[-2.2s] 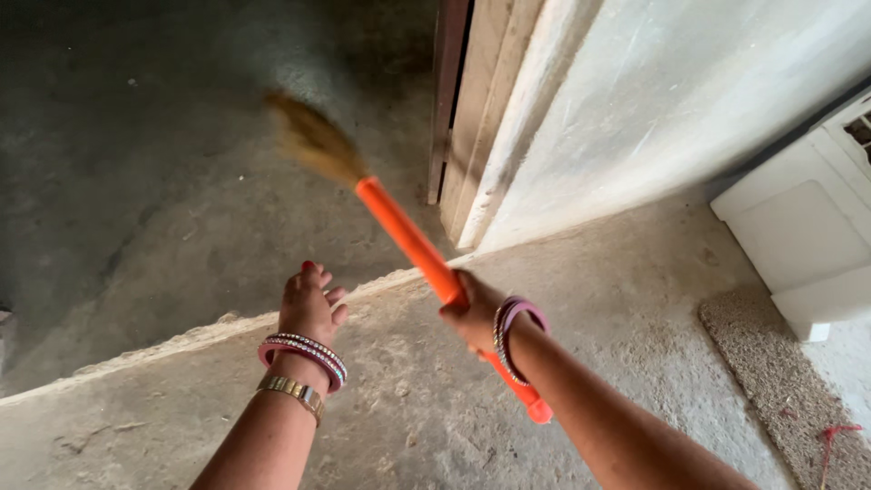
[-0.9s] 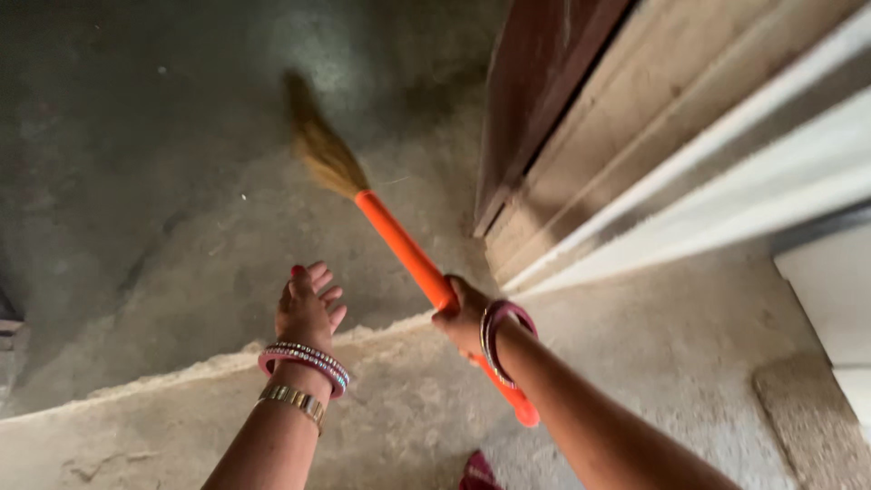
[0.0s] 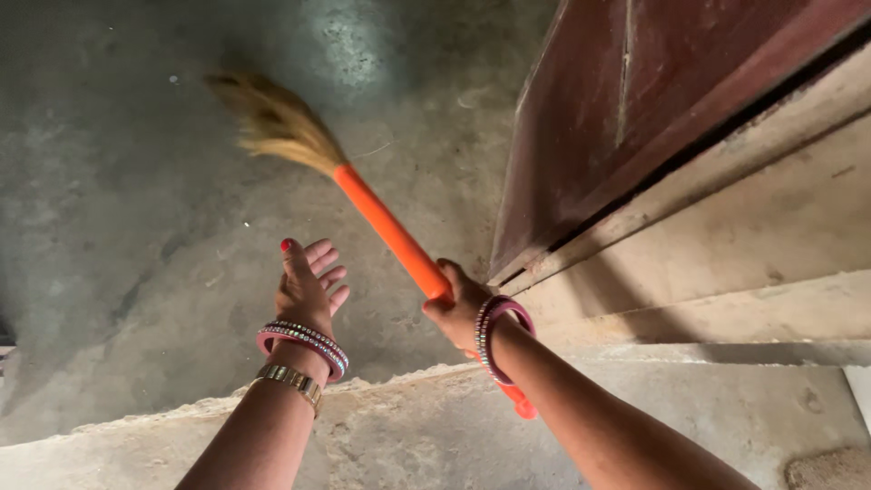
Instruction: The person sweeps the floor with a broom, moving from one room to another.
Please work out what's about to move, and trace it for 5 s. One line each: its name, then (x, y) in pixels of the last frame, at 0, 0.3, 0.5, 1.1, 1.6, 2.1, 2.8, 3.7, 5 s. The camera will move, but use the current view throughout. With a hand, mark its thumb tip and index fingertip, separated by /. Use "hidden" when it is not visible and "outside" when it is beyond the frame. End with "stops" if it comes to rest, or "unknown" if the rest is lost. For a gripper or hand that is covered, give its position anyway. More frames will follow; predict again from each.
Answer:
grass broom with orange handle: (373, 210) (455, 181) (399, 201) (411, 161) (240, 129) (285, 159) (199, 128) (85, 213) (150, 338)
left hand: (286, 242)/(329, 242) (290, 234)/(300, 230) (268, 232)/(277, 226) (208, 204)/(224, 201) (174, 205)/(190, 203) (147, 209)/(164, 208) (70, 212)/(97, 214) outside/(34, 251) (67, 393)/(119, 368)
right hand: (427, 308)/(435, 267) (444, 251)/(456, 246) (418, 280)/(429, 257) (412, 230)/(423, 227) (289, 226)/(295, 200) (320, 229)/(330, 211) (247, 195)/(258, 184) (210, 209)/(184, 202) (329, 353)/(285, 315)

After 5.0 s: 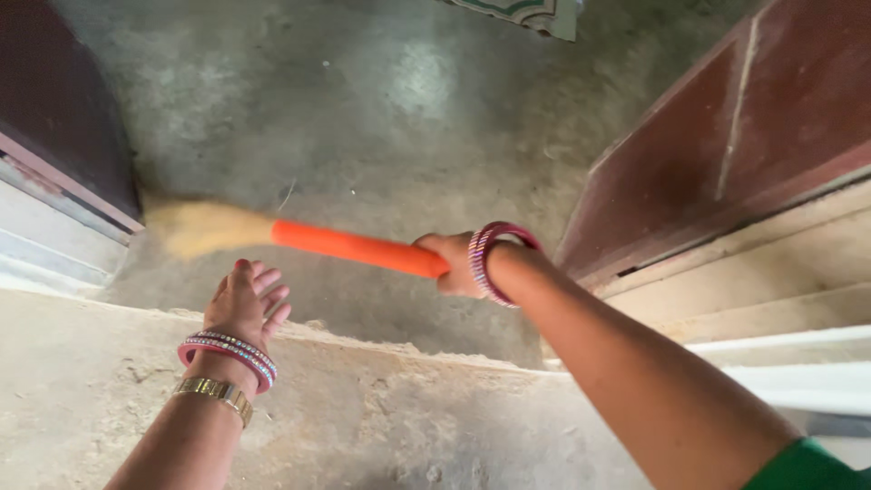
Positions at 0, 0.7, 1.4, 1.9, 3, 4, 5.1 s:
grass broom with orange handle: (327, 241) (339, 316) (375, 349) (419, 345) (442, 453) outside (280, 451)
left hand: (243, 264)/(266, 263) (282, 280)/(297, 279) (279, 355)/(299, 351) (283, 399)/(308, 387) (307, 481)/(330, 449) outside/(334, 463) outside
right hand: (451, 293)/(416, 259) (444, 359)/(411, 325) (456, 422)/(439, 379) (475, 449)/(464, 399) outside outside outside

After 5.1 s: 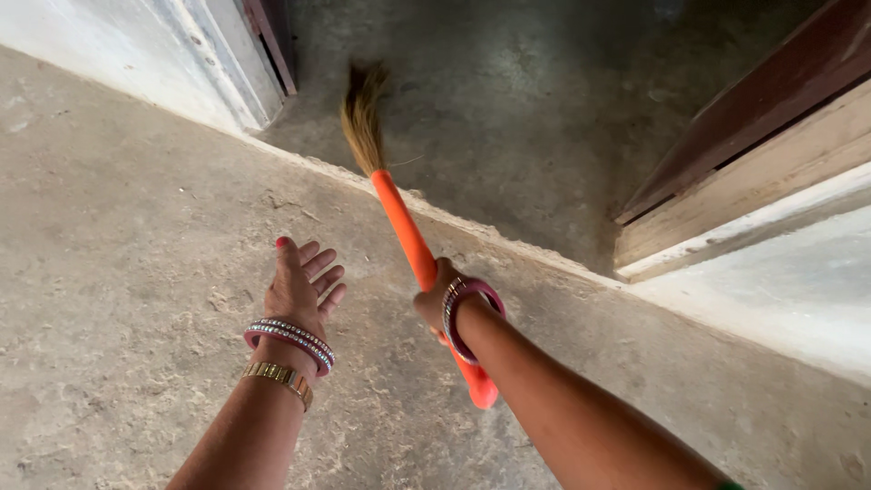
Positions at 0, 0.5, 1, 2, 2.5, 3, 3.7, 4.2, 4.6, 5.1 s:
grass broom with orange handle: (401, 222) (320, 253) (320, 277) (423, 385) (389, 461) outside outside (415, 471) (335, 457) (362, 404)
left hand: (283, 238)/(321, 244) (251, 245)/(292, 249) (237, 242)/(283, 245) (324, 367)/(356, 353) (292, 433)/(330, 408) outside outside outside/(250, 450) (143, 464)/(241, 418) (193, 403)/(271, 375)
right hand: (429, 300)/(429, 275) (382, 346)/(381, 304) (404, 376)/(397, 319) outside/(468, 448) outside outside outside outside outside outside/(403, 447)

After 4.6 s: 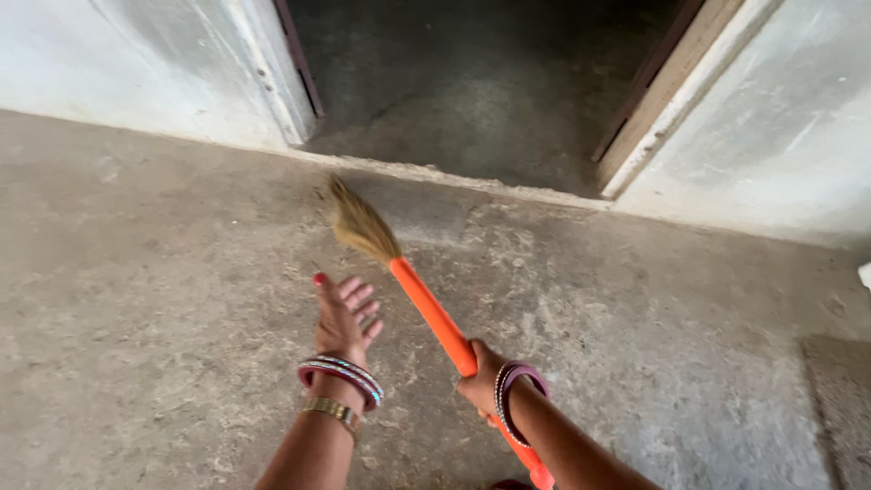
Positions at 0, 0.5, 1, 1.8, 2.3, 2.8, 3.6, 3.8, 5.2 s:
grass broom with orange handle: (425, 302) (433, 280) (434, 253) (400, 291) (416, 285) (387, 379) (295, 421) (294, 394) (207, 380)
left hand: (317, 273)/(358, 276) (331, 254)/(367, 259) (319, 248)/(357, 254) (311, 241)/(349, 251) (322, 258)/(336, 265) (336, 315)/(347, 316) (279, 456)/(296, 452) (263, 445)/(285, 443) (134, 398)/(177, 391)
right hand: (463, 389)/(463, 355) (466, 338)/(468, 312) (459, 309)/(458, 290) (429, 374)/(426, 357) (425, 402)/(436, 359) outside/(392, 477) outside outside/(307, 469) (194, 479)/(236, 436)

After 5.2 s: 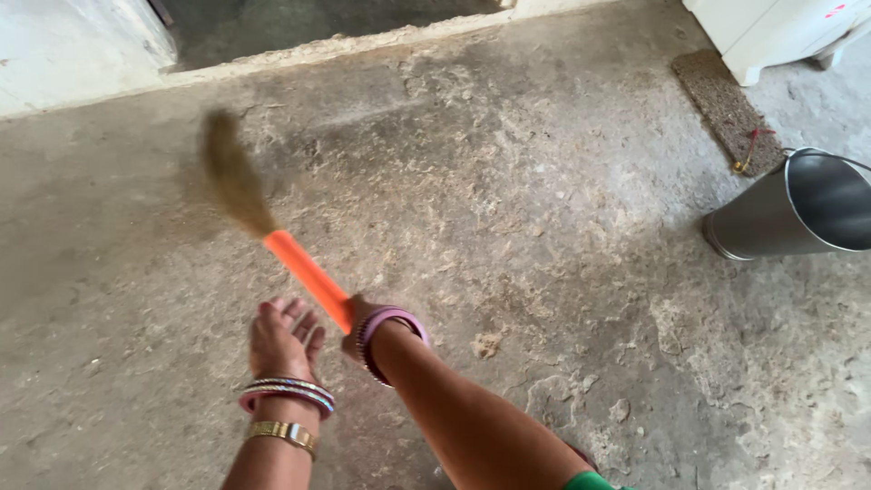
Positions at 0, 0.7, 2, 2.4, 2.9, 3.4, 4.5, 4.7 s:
grass broom with orange handle: (308, 272) (346, 261) (304, 164) (214, 228) (225, 248) (323, 226) (405, 116) (380, 121)
left hand: (266, 305)/(288, 294) (274, 286)/(290, 280) (234, 229)/(255, 232) (212, 242)/(234, 242) (195, 289)/(221, 285) (201, 322)/(230, 311) (258, 205)/(287, 207) (264, 163)/(292, 167)
right hand: (362, 342)/(362, 305) (387, 330)/(386, 288) (348, 232)/(345, 211) (317, 271)/(292, 249) (303, 294)/(295, 267) (344, 318)/(351, 286) (408, 173)/(411, 179) (384, 181)/(392, 179)

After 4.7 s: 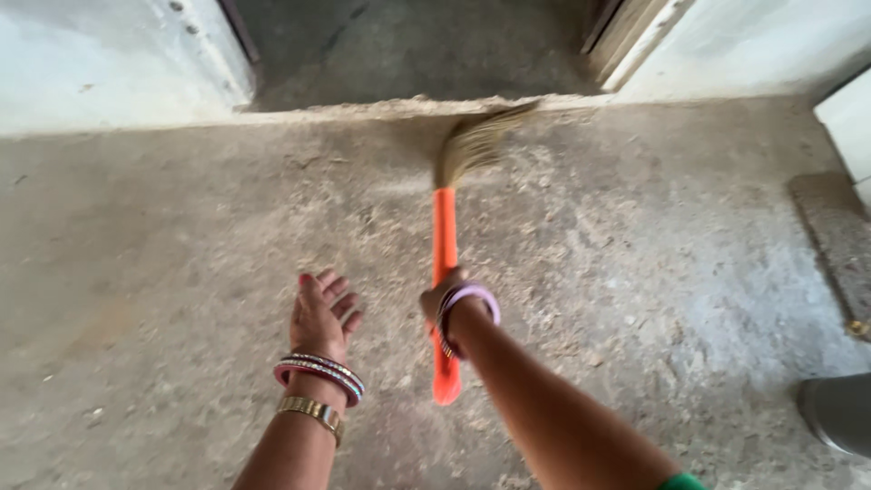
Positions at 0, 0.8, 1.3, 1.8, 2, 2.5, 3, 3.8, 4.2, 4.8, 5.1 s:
grass broom with orange handle: (445, 230) (276, 296) (206, 298) (75, 373) (144, 338) (162, 449) outside outside outside outside outside
left hand: (305, 275)/(336, 270) (249, 288)/(281, 278) (79, 342)/(137, 322) (26, 415)/(83, 388) (26, 424)/(84, 395) (82, 479)/(136, 440) outside outside outside outside outside
right hand: (434, 302)/(444, 295) (312, 393)/(323, 339) (229, 393)/(240, 345) (184, 441)/(176, 402) (203, 431)/(209, 384) outside/(264, 461) outside outside outside outside outside

